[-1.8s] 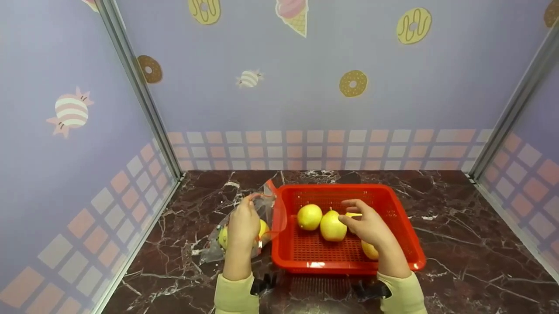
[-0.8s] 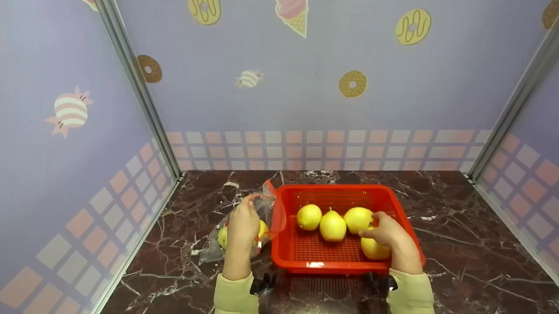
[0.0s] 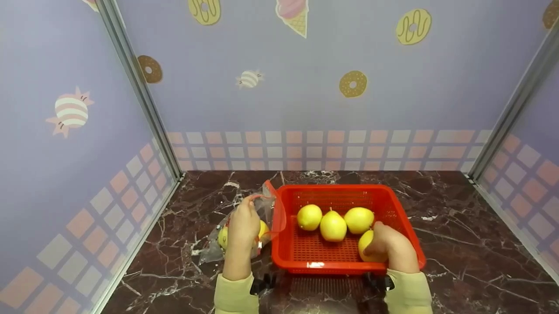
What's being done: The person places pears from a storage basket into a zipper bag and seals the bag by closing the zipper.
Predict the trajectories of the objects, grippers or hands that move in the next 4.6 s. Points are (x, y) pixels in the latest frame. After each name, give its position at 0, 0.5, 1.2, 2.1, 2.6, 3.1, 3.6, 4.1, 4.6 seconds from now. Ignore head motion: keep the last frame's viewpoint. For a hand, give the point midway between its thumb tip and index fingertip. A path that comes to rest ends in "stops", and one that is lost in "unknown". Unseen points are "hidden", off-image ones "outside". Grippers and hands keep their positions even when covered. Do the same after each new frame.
yellow pear: (372, 245) (369, 244) (358, 239) (350, 227) (345, 222) (329, 219) (294, 202) (270, 199) (263, 213)
right hand: (368, 242) (362, 237) (350, 231) (343, 218) (339, 213) (324, 209) (289, 192) (266, 191) (257, 209)

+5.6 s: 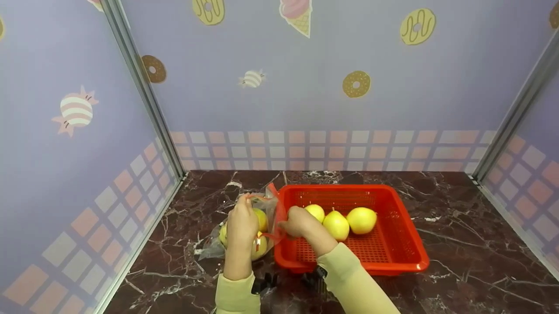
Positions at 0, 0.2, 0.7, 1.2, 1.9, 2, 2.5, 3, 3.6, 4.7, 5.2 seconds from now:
clear zipper bag with red seal: (250, 227) (250, 226) (239, 203) (233, 198) (253, 217) (253, 218) (255, 217) (256, 220) stops
left hand: (246, 194) (241, 193) (203, 175) (202, 170) (248, 179) (250, 179) (241, 176) (247, 181) (249, 184) stops
right hand: (281, 222) (280, 218) (260, 184) (267, 186) (291, 212) (286, 207) (287, 197) (290, 200) (310, 198) (323, 225) (323, 226)

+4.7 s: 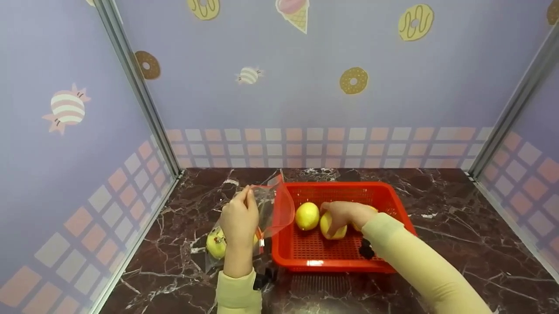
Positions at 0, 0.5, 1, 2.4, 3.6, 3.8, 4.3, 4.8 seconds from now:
yellow pear: (333, 225) (334, 224) (333, 218) (288, 198) (263, 207) (262, 230) stops
right hand: (321, 223) (321, 224) (321, 216) (277, 193) (255, 203) (257, 201) (262, 202) (269, 196)

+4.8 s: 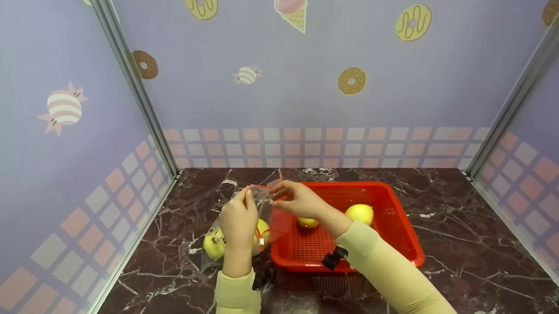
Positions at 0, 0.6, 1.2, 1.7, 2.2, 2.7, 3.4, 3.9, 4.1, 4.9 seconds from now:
right hand: (268, 196) (284, 176) (290, 178) (290, 186) (290, 197) (294, 208) (297, 215) (297, 213) (298, 211) (300, 205)

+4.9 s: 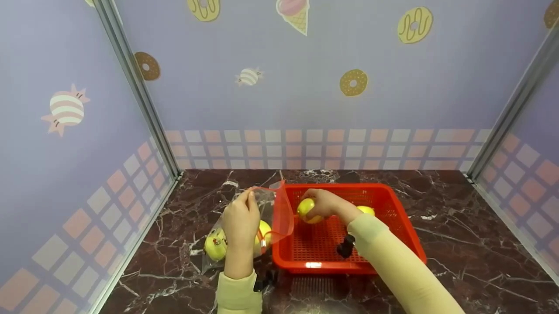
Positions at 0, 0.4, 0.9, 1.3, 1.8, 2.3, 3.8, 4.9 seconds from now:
yellow pear: (310, 210) (309, 205) (308, 196) (309, 190) (300, 192) (283, 205) (263, 215) (263, 215)
right hand: (301, 207) (299, 201) (299, 190) (301, 184) (292, 185) (273, 200) (268, 202) (288, 191)

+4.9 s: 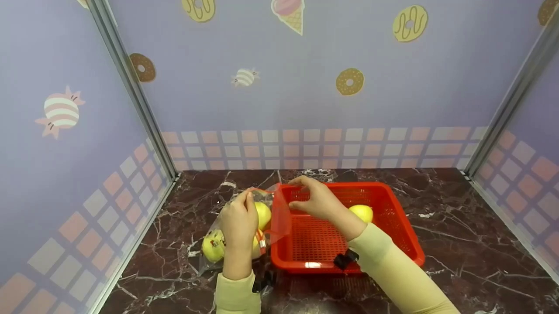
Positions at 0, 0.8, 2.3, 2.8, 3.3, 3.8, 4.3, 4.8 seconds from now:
yellow pear: (359, 216) (359, 216) (357, 219) (357, 220) (355, 217) (346, 212) (339, 205) (331, 198)
right hand: (286, 191) (310, 195) (344, 213) (346, 215) (343, 213) (334, 208) (328, 200) (321, 192)

